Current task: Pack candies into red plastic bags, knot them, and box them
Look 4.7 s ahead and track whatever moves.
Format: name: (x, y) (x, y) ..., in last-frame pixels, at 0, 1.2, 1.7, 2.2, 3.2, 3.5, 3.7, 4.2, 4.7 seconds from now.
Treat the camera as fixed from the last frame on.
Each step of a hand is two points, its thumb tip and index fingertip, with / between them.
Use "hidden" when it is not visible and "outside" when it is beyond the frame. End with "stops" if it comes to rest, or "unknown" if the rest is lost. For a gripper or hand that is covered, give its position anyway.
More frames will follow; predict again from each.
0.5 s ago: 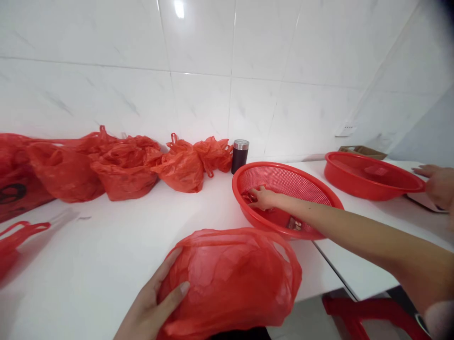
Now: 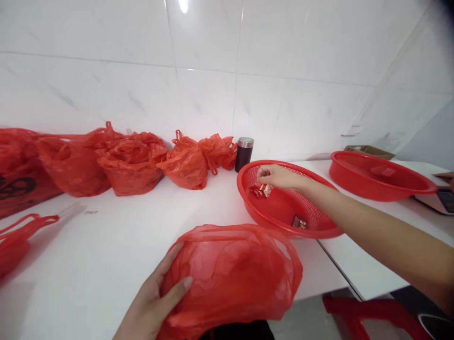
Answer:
red plastic bag: (231, 279) hidden hidden (223, 269) (207, 277) (213, 277) (217, 275) (214, 246) (194, 211)
red plastic colander: (291, 198) (291, 198) (291, 198) (291, 198) (291, 198) (291, 198) (303, 198) (323, 187) (323, 187)
small red wrapped candies: (260, 191) (220, 245) (220, 245) (220, 245) hidden hidden hidden hidden hidden
red and gold wrapped candies: hidden (260, 189) (261, 193) (265, 184) (212, 269) (212, 269) (212, 269) hidden hidden
right hand: (259, 184)/(258, 185) (263, 195)/(263, 184) (260, 200)/(259, 195) (266, 187)/(261, 185) (254, 270)/(237, 264) (275, 257)/(263, 243) (279, 232)/(267, 218) (289, 155)/(285, 148) (261, 109)/(264, 98)

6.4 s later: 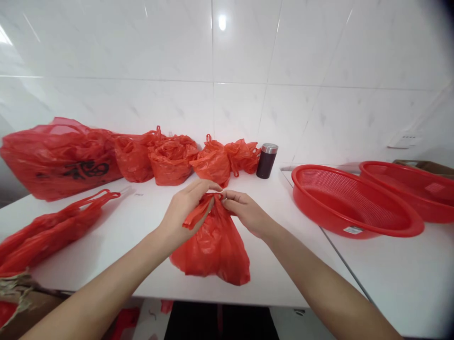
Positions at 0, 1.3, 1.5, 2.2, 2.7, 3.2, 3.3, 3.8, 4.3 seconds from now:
red plastic bag: (211, 246) (206, 233) (208, 237) (217, 227) stops
left hand: (212, 201)/(221, 194) (185, 218)/(190, 219) (191, 221)/(196, 221) (188, 230)/(200, 218) (199, 221)/(199, 226) (195, 228)/(200, 218) (201, 227)/(203, 213) (204, 219)/(210, 215) (197, 216)/(201, 210)
right hand: (223, 202)/(220, 205) (231, 204)/(231, 210) (222, 211)/(222, 216) (236, 206)/(237, 209) (233, 209)/(235, 209) (234, 219)/(234, 216) (232, 222)/(231, 213) (231, 221)/(234, 222) (231, 209)/(243, 220)

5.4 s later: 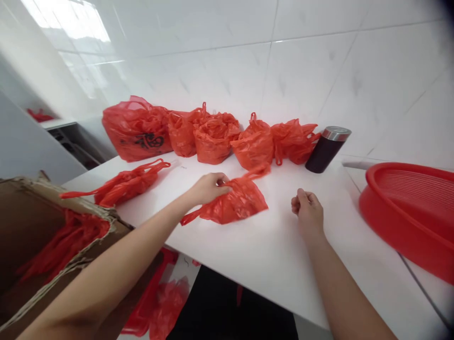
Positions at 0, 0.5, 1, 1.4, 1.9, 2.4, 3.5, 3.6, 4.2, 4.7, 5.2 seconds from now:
red plastic bag: (236, 200) (140, 189) (129, 184) (149, 179) stops
red plastic bag: hidden hidden hidden hidden hidden hidden hidden hidden hidden (288, 138) (319, 93)
crumpled red plastic bags: (294, 142) (294, 142) (294, 142) (294, 142) (294, 142) (294, 142) (294, 142) (294, 142) (294, 142) (280, 138) (288, 113)
left hand: (230, 190)/(228, 190) (143, 174)/(138, 168) (165, 201)/(162, 198) (200, 204)/(199, 195) (258, 199)/(260, 194) (254, 194)/(257, 194) (252, 191)/(256, 193) (252, 191)/(256, 193) (252, 190)/(256, 193) (250, 191)/(254, 194) (252, 188)/(255, 188)
right hand: (298, 189)/(298, 199) (279, 195)/(282, 204) (276, 198)/(280, 208) (278, 196)/(281, 206) (282, 194)/(284, 205) (286, 192)/(286, 203) (284, 192)/(283, 200) (283, 192)/(282, 199) (282, 193)/(281, 199) (283, 140)/(291, 134) (310, 114)/(311, 111)

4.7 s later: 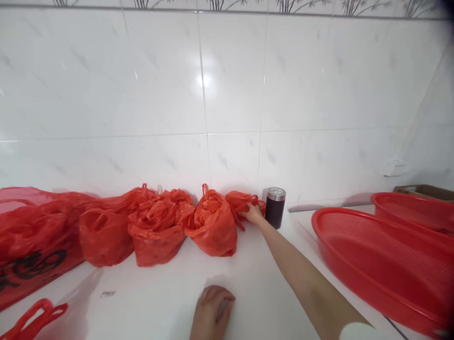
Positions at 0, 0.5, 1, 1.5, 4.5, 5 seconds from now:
red plastic bag: (245, 205) (260, 178) (283, 268) outside hidden outside
crumpled red plastic bags: (238, 205) (241, 193) (255, 252) (247, 249) stops
red plastic colander: (417, 212) (417, 212) (417, 212) (417, 212) (372, 295) (410, 318)
left hand: (229, 301)/(235, 303) (230, 299)/(234, 294) (245, 312)/(231, 281) (236, 317)/(239, 319) unknown
right hand: (242, 207)/(245, 200) (260, 196)/(258, 190) (305, 270)/(293, 247) (363, 327)/(357, 335) outside outside

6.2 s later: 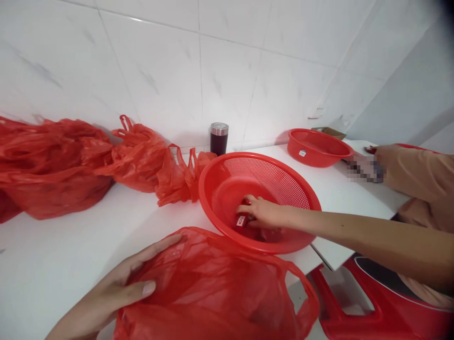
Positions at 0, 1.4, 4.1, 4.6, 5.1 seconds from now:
red plastic bag: (213, 288) (204, 287) (130, 311) (98, 280) (108, 294)
dark red candy packets: (245, 220) (191, 280) hidden hidden hidden
left hand: (158, 275)/(180, 236) (159, 282)/(172, 227) unknown
right hand: (249, 228)/(236, 215) (268, 227)/(257, 207) (264, 174)/(247, 183) (241, 177)/(223, 181) (230, 179)/(212, 186)

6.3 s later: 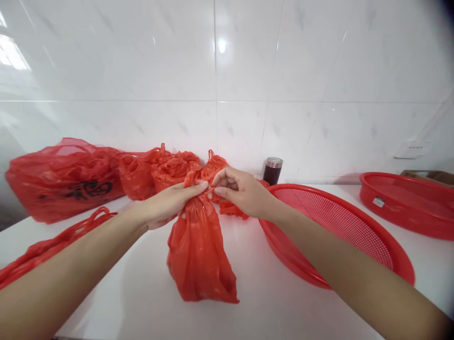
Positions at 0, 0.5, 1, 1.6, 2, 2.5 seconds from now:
red plastic bag: (201, 250) (211, 239) (212, 250) (210, 240) (209, 250) (208, 250)
left hand: (210, 183)/(207, 196) (204, 214)/(211, 219) (206, 203)/(204, 216) (189, 213)/(192, 221) (191, 217)/(189, 227) (192, 224)/(193, 228)
right hand: (215, 188)/(214, 186) (222, 193)/(214, 187) (230, 204)/(232, 216) (224, 227)/(231, 231) (225, 236)/(233, 237) (229, 239)/(230, 238)

